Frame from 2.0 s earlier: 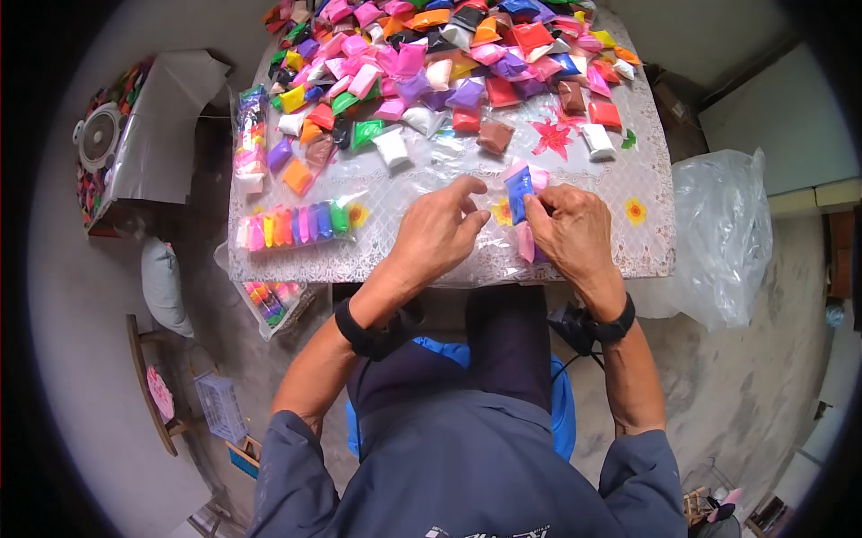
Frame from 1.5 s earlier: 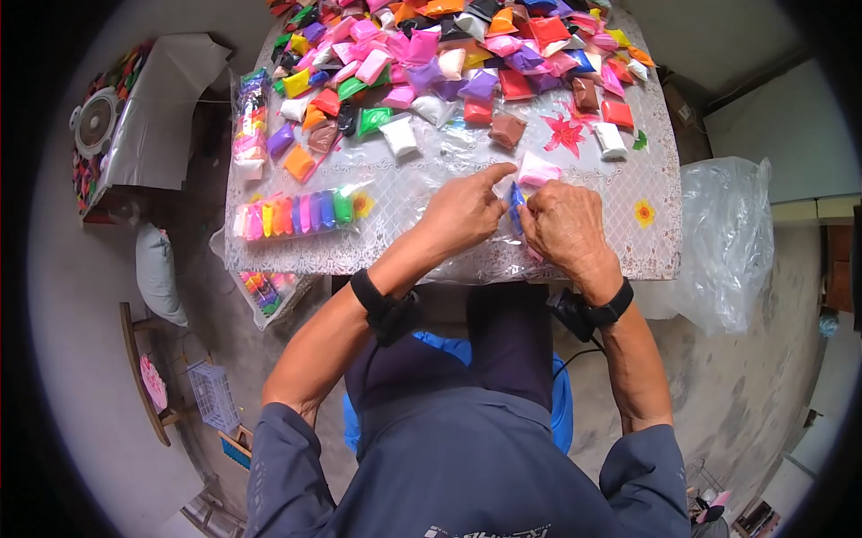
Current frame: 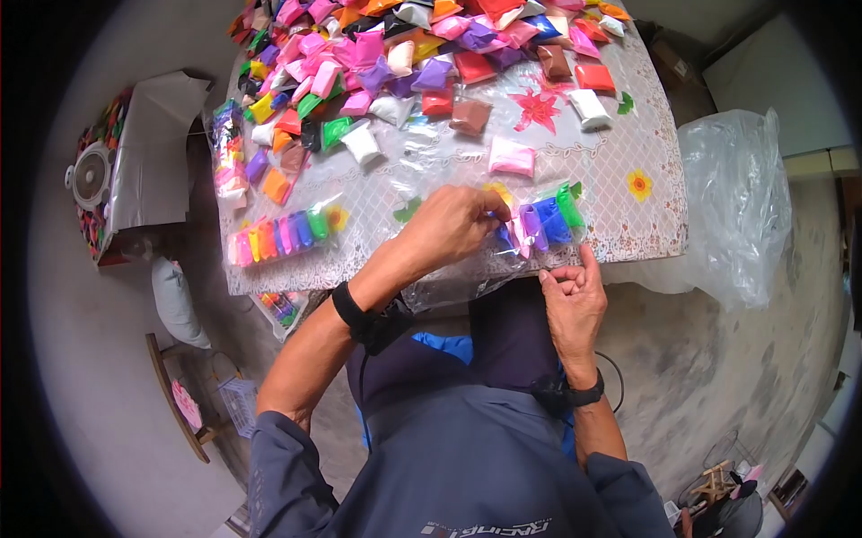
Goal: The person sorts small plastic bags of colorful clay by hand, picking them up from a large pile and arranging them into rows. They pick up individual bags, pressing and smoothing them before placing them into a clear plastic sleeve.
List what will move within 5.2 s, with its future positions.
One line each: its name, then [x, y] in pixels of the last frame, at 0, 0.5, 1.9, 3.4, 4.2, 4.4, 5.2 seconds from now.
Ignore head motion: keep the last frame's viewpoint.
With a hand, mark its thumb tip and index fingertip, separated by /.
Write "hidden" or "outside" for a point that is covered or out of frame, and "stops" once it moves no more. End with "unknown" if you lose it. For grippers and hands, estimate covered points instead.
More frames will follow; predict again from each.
left hand: [492, 219]/[499, 212] [493, 224]/[497, 190] [504, 233]/[504, 215] [491, 218]/[493, 221] [473, 214]/[472, 203] [436, 210]/[437, 199] [488, 237]/[487, 213]
right hand: [542, 272]/[580, 242] [526, 270]/[593, 232] [523, 259]/[586, 221] [525, 260]/[587, 221] [536, 267]/[588, 234] [529, 278]/[561, 256] [501, 273]/[508, 254]

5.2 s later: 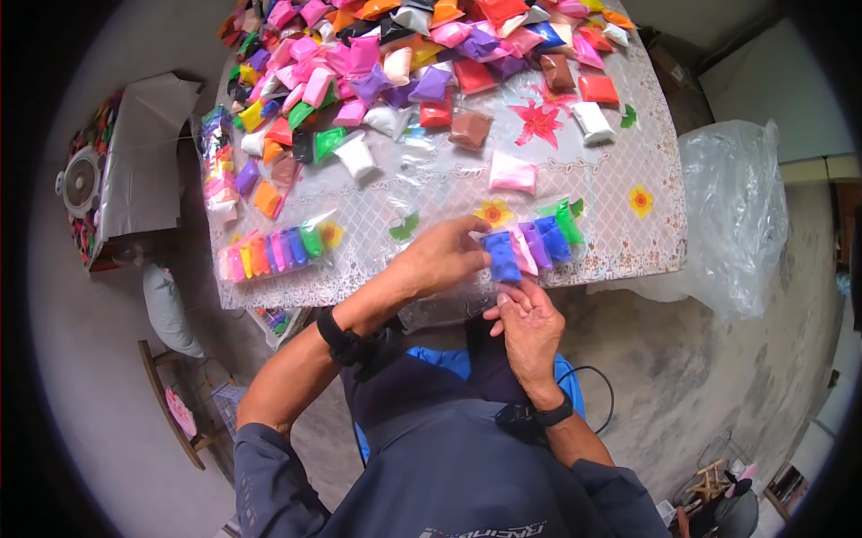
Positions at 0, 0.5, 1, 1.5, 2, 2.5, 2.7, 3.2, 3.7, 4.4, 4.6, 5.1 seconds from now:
left hand: [488, 257]/[487, 231] [488, 258]/[484, 212] [503, 283]/[498, 212] [493, 270]/[497, 207] [490, 271]/[494, 208] [487, 269]/[487, 206] [487, 269]/[481, 211] [488, 275]/[486, 212] [483, 271]/[478, 211] stops
right hand: [501, 294]/[508, 273] [507, 313]/[515, 284] [570, 237]/[581, 208] [555, 247]/[571, 222] [556, 251]/[576, 229] [562, 251]/[578, 234] [563, 251]/[579, 234] [562, 252]/[577, 236] [563, 252]/[574, 238] stops

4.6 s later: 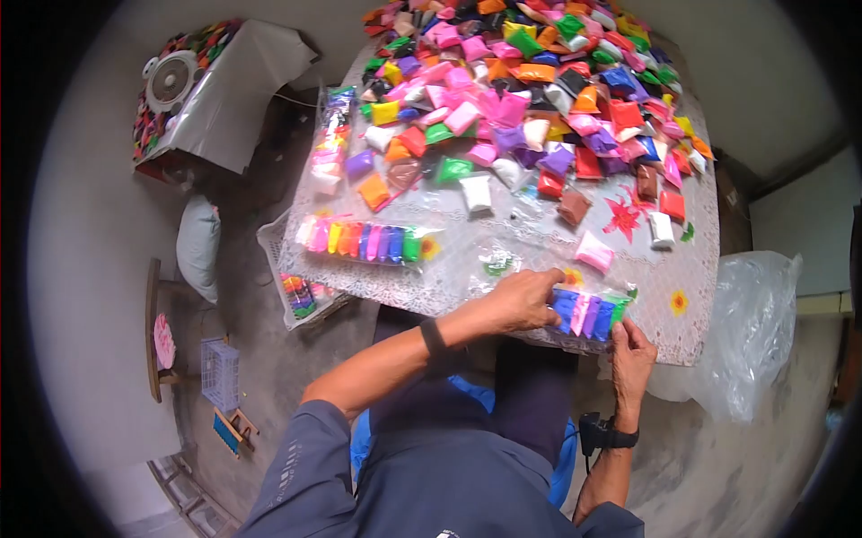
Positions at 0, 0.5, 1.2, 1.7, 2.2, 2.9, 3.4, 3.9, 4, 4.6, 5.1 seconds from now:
left hand: [553, 319]/[560, 274] [554, 320]/[564, 276] [551, 317]/[564, 277] [550, 317]/[560, 274] [547, 313]/[555, 273] [490, 323]/[494, 292] [422, 364]/[418, 359] [424, 355]/[422, 351] [424, 355]/[421, 351] [425, 348]/[423, 347] [420, 341]/[420, 342]
right hand: [614, 323]/[618, 316] [615, 322]/[619, 316] [618, 321]/[620, 315] [620, 325]/[621, 318] [616, 331]/[621, 326] [618, 341]/[623, 332] [603, 366]/[597, 369] [556, 379]/[567, 374] stops

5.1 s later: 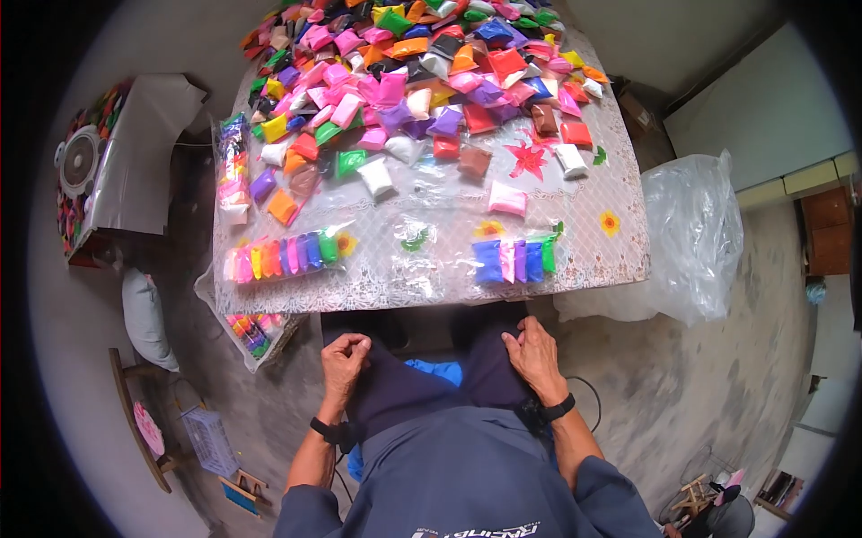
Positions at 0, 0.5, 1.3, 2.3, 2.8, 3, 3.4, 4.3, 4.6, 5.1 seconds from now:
left hand: [367, 337]/[367, 338] [364, 337]/[364, 336] [360, 336]/[363, 336] [297, 293]/[279, 271] [308, 293]/[289, 266] [316, 290]/[296, 261] [318, 291]/[298, 262] [323, 291]/[303, 260] stops
right hand: [506, 334]/[521, 324] [504, 330]/[520, 323] [504, 329]/[521, 325] [500, 327]/[518, 324] [501, 326]/[517, 325] [502, 326]/[518, 324] [502, 326]/[518, 325] [502, 327]/[520, 323] [503, 328]/[521, 323] [544, 307]/[561, 283]

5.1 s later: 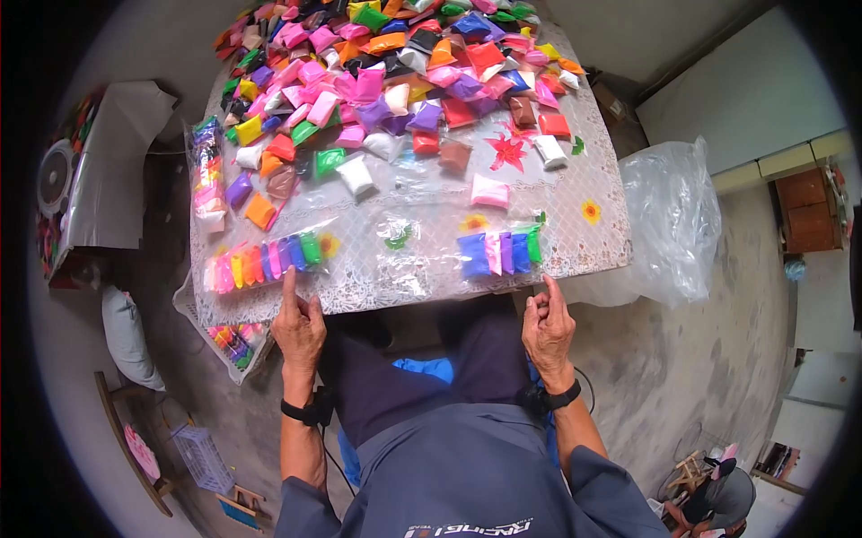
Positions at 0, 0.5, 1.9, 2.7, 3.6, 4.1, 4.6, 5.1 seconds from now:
right hand: [532, 297]/[548, 273] [527, 288]/[544, 252] [509, 290]/[516, 263] stops

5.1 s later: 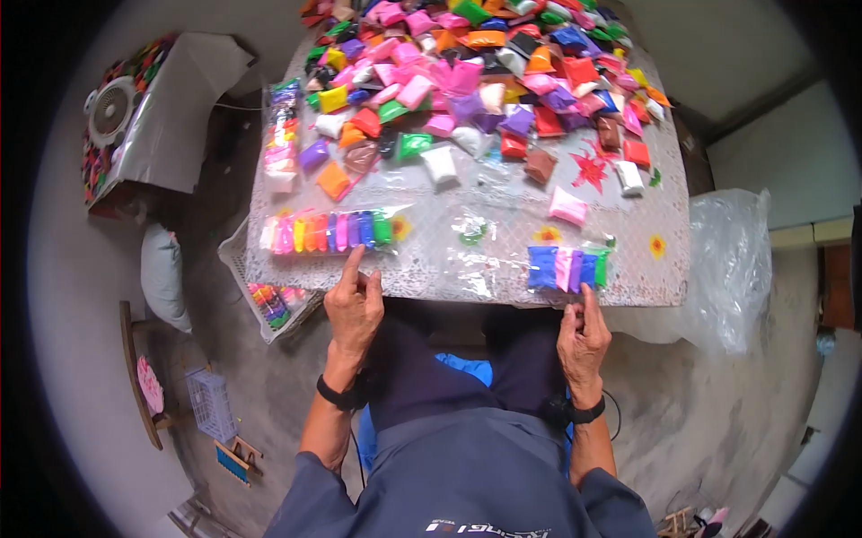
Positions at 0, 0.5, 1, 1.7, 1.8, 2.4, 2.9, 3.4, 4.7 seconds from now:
clear plastic sleeve partly filled with clay packets: [544, 268] [544, 268] [544, 268] [554, 269] [554, 269] [555, 271] [556, 274] [556, 274] [569, 276]
left hand: [375, 270]/[359, 240] [521, 288]/[528, 263] [530, 249]/[532, 230] [550, 244]/[566, 231] [552, 245]/[572, 229] [570, 250]/[573, 236] [577, 248]/[568, 238] [569, 245]/[570, 239] [565, 251]/[565, 242]
right hand: [572, 306]/[586, 280] [577, 306]/[593, 281] [588, 310]/[603, 290] [580, 305]/[597, 283] [578, 305]/[595, 283] [574, 297]/[593, 274] stops

